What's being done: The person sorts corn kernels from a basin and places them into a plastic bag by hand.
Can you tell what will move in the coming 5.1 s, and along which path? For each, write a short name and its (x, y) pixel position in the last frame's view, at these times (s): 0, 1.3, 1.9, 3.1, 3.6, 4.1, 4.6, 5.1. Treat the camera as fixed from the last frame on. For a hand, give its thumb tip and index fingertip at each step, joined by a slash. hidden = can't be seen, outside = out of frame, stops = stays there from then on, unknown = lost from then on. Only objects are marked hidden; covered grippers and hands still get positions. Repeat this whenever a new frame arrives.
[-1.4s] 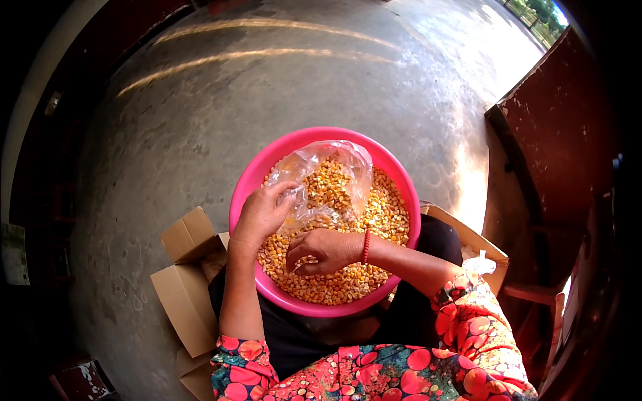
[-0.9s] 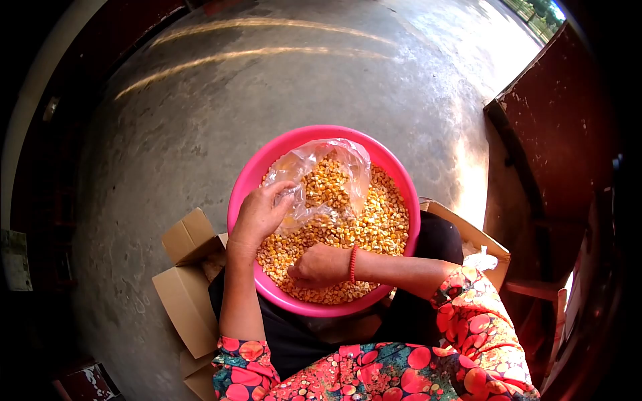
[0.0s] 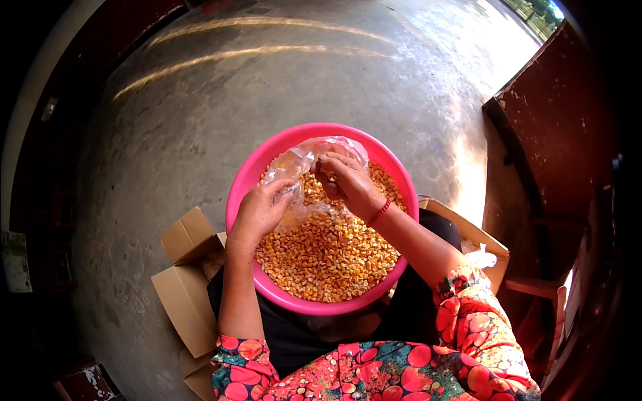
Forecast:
left hand: (291, 195)/(290, 182) (279, 190)/(283, 168) (287, 194)/(284, 167) (296, 202)/(291, 179) stops
right hand: (322, 158)/(315, 172) (288, 264)/(292, 258) (283, 244)/(295, 257) (314, 151)/(304, 150) (323, 155)/(311, 147) (292, 264)/(285, 261) (296, 269)/(296, 262) (287, 255)/(292, 262)

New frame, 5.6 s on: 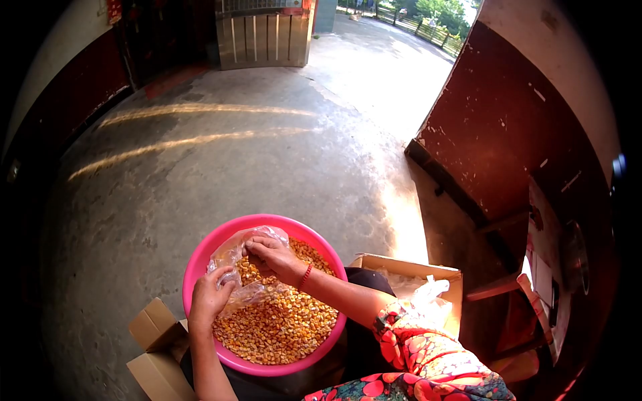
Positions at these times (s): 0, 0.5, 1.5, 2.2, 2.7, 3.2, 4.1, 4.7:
left hand: (233, 284)/(231, 269) (232, 283)/(230, 268) (233, 282)/(230, 268) (231, 283)/(230, 266) (222, 281)/(226, 268) (216, 278)/(216, 264) (227, 277)/(224, 265) (229, 279)/(226, 265)
right hand: (247, 242)/(246, 254) (241, 245)/(240, 256) (238, 336)/(240, 334) (258, 228)/(255, 238) (260, 267)/(261, 263) (277, 265)/(279, 261) (260, 337)/(261, 333) (229, 304)/(245, 317)

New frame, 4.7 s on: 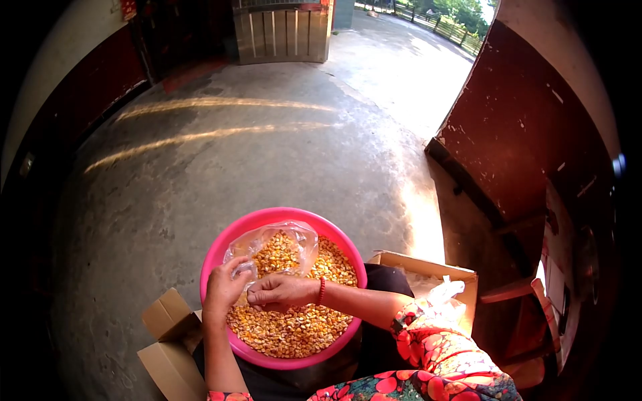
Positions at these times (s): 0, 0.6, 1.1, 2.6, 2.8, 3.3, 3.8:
right hand: (248, 297)/(264, 310) (255, 284)/(255, 288) (270, 334)/(269, 327) (265, 319)/(251, 313) (270, 328)/(262, 323) (256, 330)/(261, 332) (250, 309)/(260, 318)

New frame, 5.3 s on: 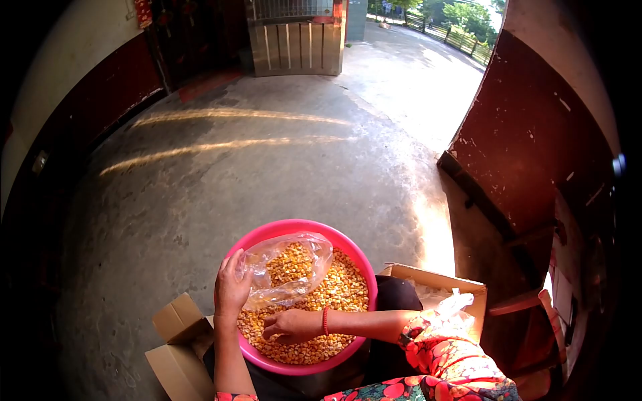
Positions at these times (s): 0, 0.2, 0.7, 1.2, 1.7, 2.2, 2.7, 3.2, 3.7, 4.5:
right hand: (279, 341)/(269, 339) (279, 335)/(268, 330) (271, 335)/(270, 333) stops

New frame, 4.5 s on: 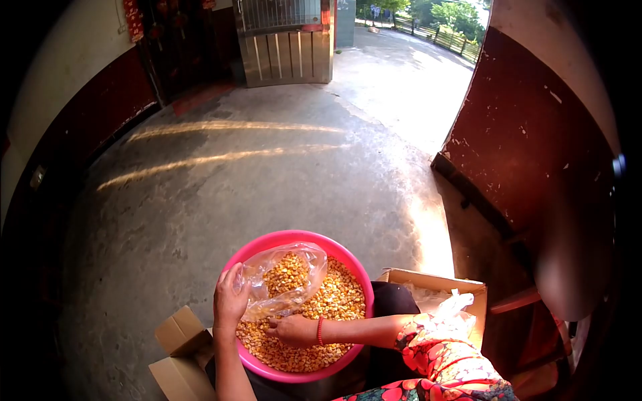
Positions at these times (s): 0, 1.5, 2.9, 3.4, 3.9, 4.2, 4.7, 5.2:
right hand: (283, 337)/(274, 334) (281, 263)/(273, 262) (274, 278)/(270, 277) stops

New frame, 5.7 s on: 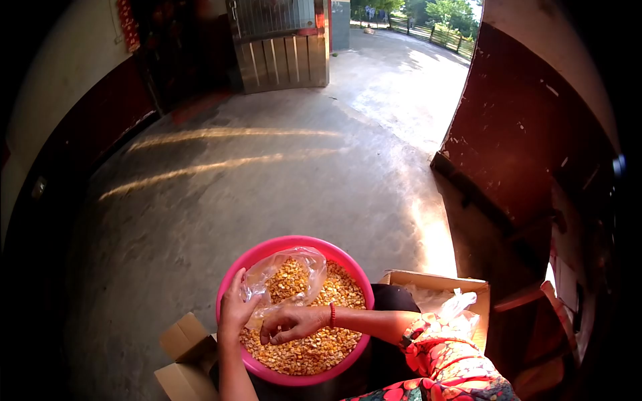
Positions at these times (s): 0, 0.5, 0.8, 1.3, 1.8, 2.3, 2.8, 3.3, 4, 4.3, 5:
left hand: (258, 297)/(243, 269) (256, 290)/(240, 264) (256, 290)/(240, 264) (253, 287)/(237, 263) (252, 288)/(234, 266) (252, 289)/(234, 267) (252, 289)/(233, 266) (252, 288)/(233, 266) (252, 289)/(232, 267) (247, 289)/(231, 265) (244, 286)/(235, 269)
right hand: (274, 344)/(268, 344) (285, 353)/(278, 347) (285, 353)/(287, 349) (268, 345)/(271, 349) (271, 354)/(275, 361) (270, 352)/(276, 358) (271, 352)/(274, 359) (267, 336)/(272, 344) (391, 109)/(402, 97) (317, 195)/(314, 169) (282, 281)/(272, 271)

